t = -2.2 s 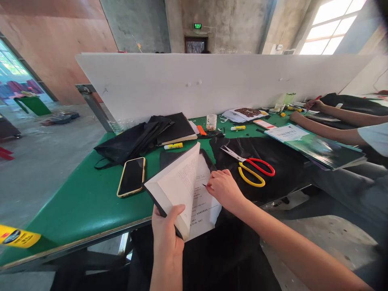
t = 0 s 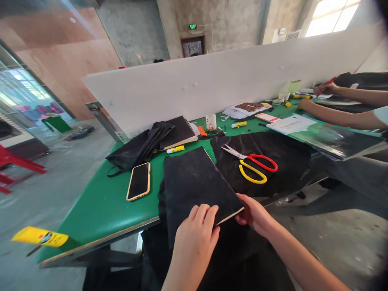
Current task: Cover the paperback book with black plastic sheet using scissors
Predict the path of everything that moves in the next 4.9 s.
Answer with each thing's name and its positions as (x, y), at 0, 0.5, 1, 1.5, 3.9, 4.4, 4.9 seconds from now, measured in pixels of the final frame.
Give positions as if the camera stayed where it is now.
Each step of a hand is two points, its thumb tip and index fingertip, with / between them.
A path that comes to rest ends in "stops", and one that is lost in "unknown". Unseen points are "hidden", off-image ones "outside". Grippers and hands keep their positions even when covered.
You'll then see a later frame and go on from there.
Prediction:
paperback book wrapped in black plastic: (199, 190) (198, 188) (197, 191) (171, 194) (165, 204) (161, 207) (151, 217)
scissors with red and yellow handles: (250, 163) (250, 163) (250, 163) (250, 163) hidden hidden (222, 261)
left hand: (212, 225)/(219, 207) (208, 225)/(208, 207) (202, 211)/(203, 195) (130, 218)/(130, 215) (131, 254)/(134, 270) (130, 255)/(135, 263) (121, 258)/(126, 277)
right hand: (235, 196)/(235, 207) (236, 193)/(237, 207) (228, 200)/(228, 209) (229, 194)/(224, 190) unknown

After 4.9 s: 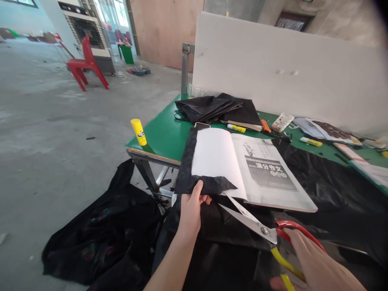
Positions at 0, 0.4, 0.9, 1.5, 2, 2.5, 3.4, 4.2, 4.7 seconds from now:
scissors with red and yellow handles: (278, 238) (266, 233) (260, 229) (253, 226) (244, 222) stops
left hand: (202, 180)/(201, 195) (203, 181)/(201, 194) (202, 182)/(201, 195) (202, 181)/(202, 194) (202, 182)/(202, 194) (198, 188)/(205, 203) stops
right hand: (284, 264)/(280, 237) (263, 262)/(271, 232) (255, 254)/(267, 227) (246, 248)/(258, 221) (236, 244)/(247, 221) (235, 248)/(246, 223) (238, 244)/(249, 217) (233, 243)/(248, 227) (236, 242)/(253, 236)

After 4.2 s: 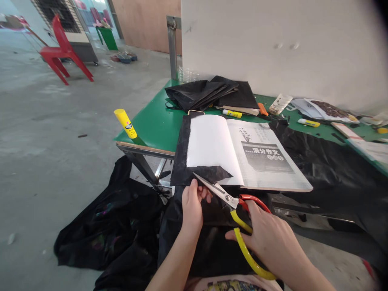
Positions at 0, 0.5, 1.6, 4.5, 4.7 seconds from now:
scissors with red and yellow handles: (239, 207) (241, 208) (243, 203) (356, 164) (349, 164)
left hand: (196, 179)/(201, 193) (195, 179)/(200, 192) (194, 178)/(198, 195) (196, 183)/(193, 181) (196, 182)/(194, 179)
right hand: (231, 227)/(245, 211) (233, 227)/(250, 219) (240, 223)/(250, 208) (367, 153)/(334, 176) unknown

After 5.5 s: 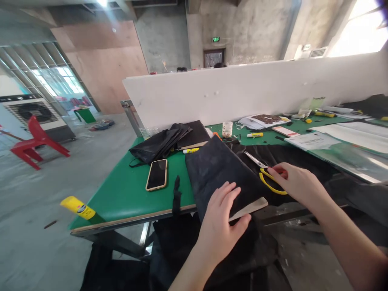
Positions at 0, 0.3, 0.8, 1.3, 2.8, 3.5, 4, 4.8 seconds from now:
paperback book wrapped in black plastic: (221, 178) (221, 185) (223, 186) (223, 186) (221, 180) (223, 222) (217, 205) (216, 207)
left hand: (242, 214)/(239, 188) (191, 211)/(192, 213) (209, 212)/(210, 205) (211, 213)/(210, 204) (209, 216)/(202, 200) (165, 243)/(169, 231) (202, 247)/(209, 249) (194, 259)/(184, 235)
right hand: (271, 172)/(276, 175) (269, 198)/(269, 221) (249, 199)/(246, 202) (248, 201)/(247, 202) (250, 198)/(250, 194) unknown

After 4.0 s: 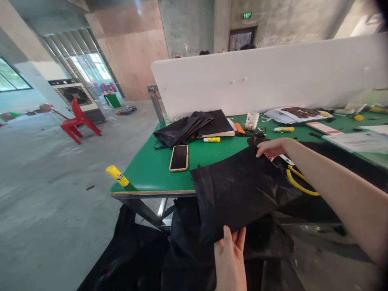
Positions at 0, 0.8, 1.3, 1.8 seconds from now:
paperback book wrapped in black plastic: (239, 192) (240, 194) (235, 183) (235, 177)
left hand: (225, 226)/(231, 229) (217, 235)/(207, 213) (237, 229)/(226, 214) (238, 214)/(232, 209)
right hand: (256, 149)/(257, 151) (267, 198)/(264, 197) (265, 165)/(260, 164) (243, 155)/(243, 159)

